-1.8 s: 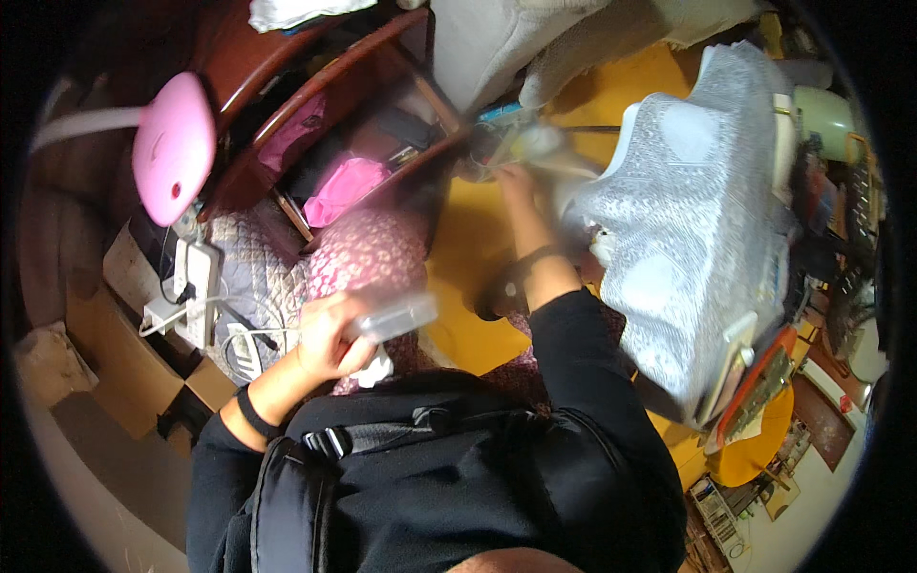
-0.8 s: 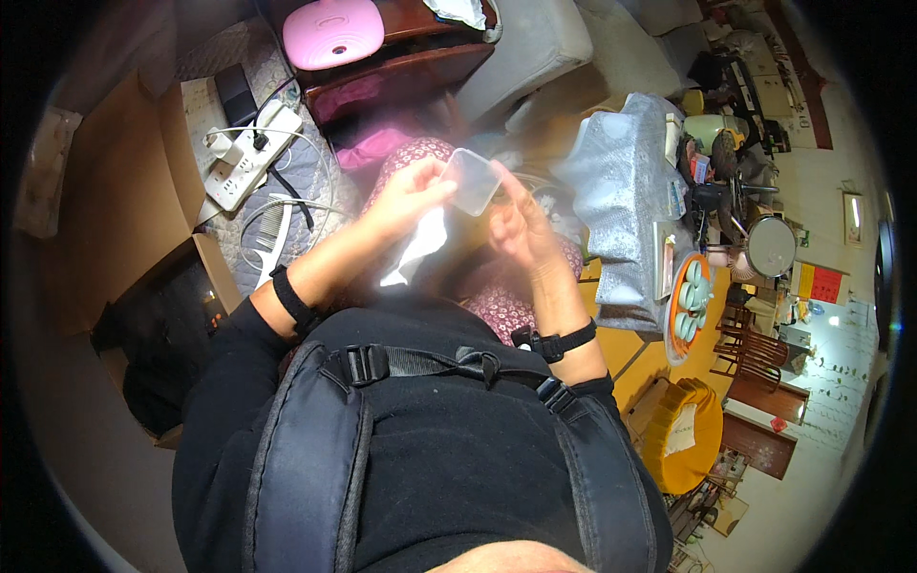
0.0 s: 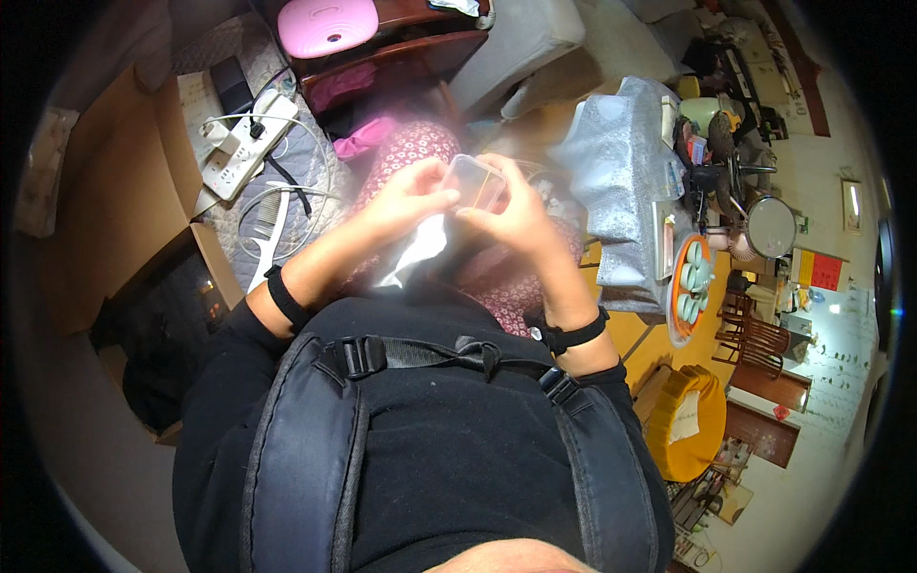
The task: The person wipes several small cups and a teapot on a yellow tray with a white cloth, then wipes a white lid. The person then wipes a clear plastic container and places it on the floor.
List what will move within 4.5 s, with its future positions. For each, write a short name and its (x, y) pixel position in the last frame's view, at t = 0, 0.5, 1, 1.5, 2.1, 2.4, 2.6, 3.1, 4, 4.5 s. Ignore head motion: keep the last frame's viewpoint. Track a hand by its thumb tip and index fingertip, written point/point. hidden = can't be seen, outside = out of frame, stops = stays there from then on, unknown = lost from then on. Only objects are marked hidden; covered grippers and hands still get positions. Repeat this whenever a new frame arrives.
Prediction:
clear plastic container: (473, 185) (465, 168) (467, 184) (483, 172) (506, 176) (490, 198) (620, 185) hidden hidden hidden
white cloth: (420, 246) (425, 239) (431, 245) (427, 241) (407, 232) (417, 249) (395, 223) (395, 224) (478, 184) (656, 151)
left hand: (453, 193)/(455, 186) (449, 172)/(451, 178) (459, 193)/(455, 183) (452, 189)/(449, 171) (442, 188)/(443, 174) (461, 211)/(465, 185) (430, 178)/(434, 164) (420, 177)/(425, 167) (467, 202)/(476, 163) (420, 179)/(432, 169)
right hand: (461, 212)/(484, 156) (467, 205)/(462, 184) (483, 182)/(478, 166) (501, 171)/(494, 159) (517, 179)/(517, 173) (502, 195)/(507, 181) (628, 183)/(636, 173) (691, 178)/(699, 184) (472, 181)/(468, 172) (677, 176)/(677, 149)

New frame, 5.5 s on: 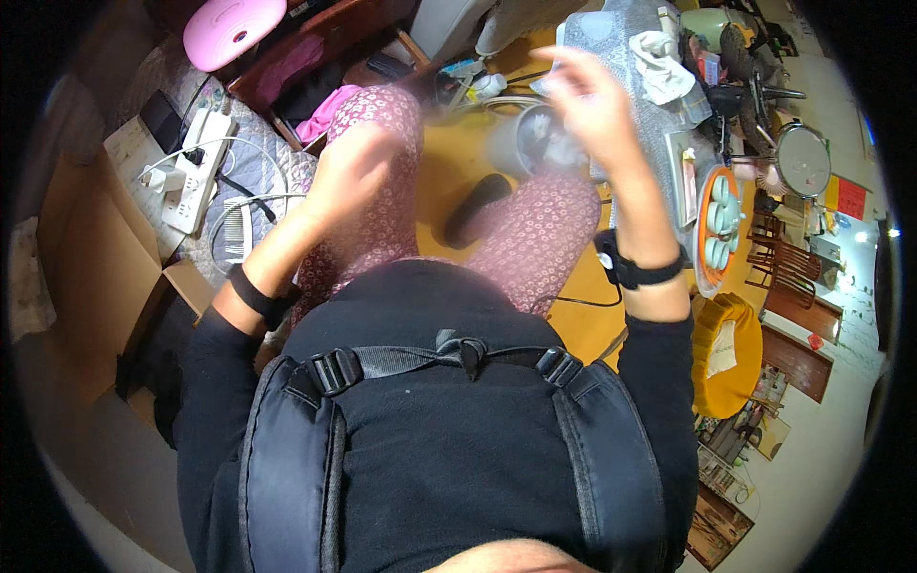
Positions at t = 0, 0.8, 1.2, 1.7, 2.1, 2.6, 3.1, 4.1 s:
left hand: (382, 156)/(394, 143) (398, 163)/(409, 149) (424, 166)/(425, 155) (423, 163)/(421, 152) (414, 157)/(419, 143) (292, 25)/(303, 25) (292, 26)/(296, 27) (404, 200)/(419, 186)
right hand: (561, 95)/(553, 67) (434, 176)/(435, 169) (447, 163)/(446, 151) (427, 93)/(418, 89) (424, 105)/(418, 99) (530, 162)/(528, 146) (534, 165)/(531, 148) (538, 163)/(535, 147)

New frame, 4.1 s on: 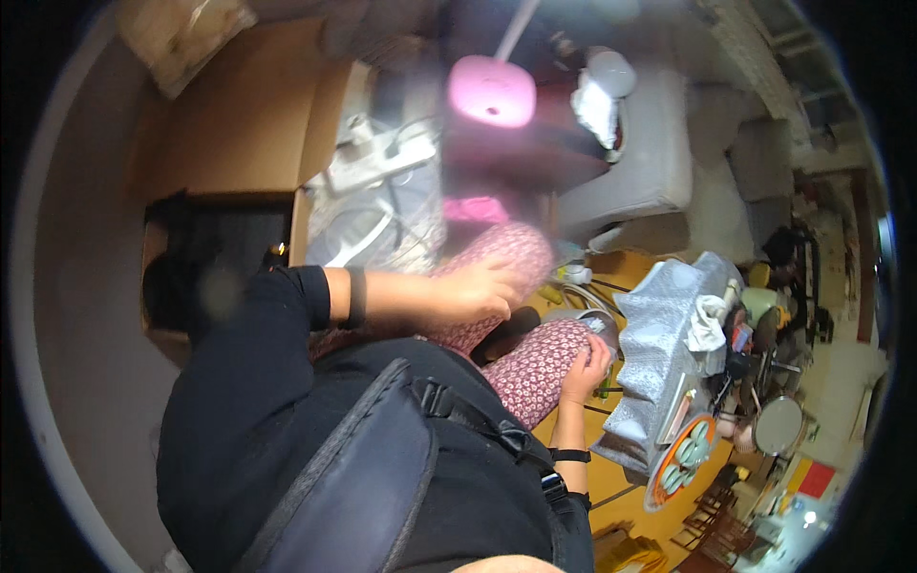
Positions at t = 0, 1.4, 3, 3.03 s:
white comb: (358, 236) (368, 225) (571, 309) (572, 311)
left hand: (494, 312)/(511, 311) (367, 245)/(365, 216) (551, 307)/(542, 320) (552, 311)/(542, 323)
right hand: (585, 350)/(590, 338) (581, 347)/(588, 335) (616, 308)/(598, 299) (618, 303)/(600, 294)

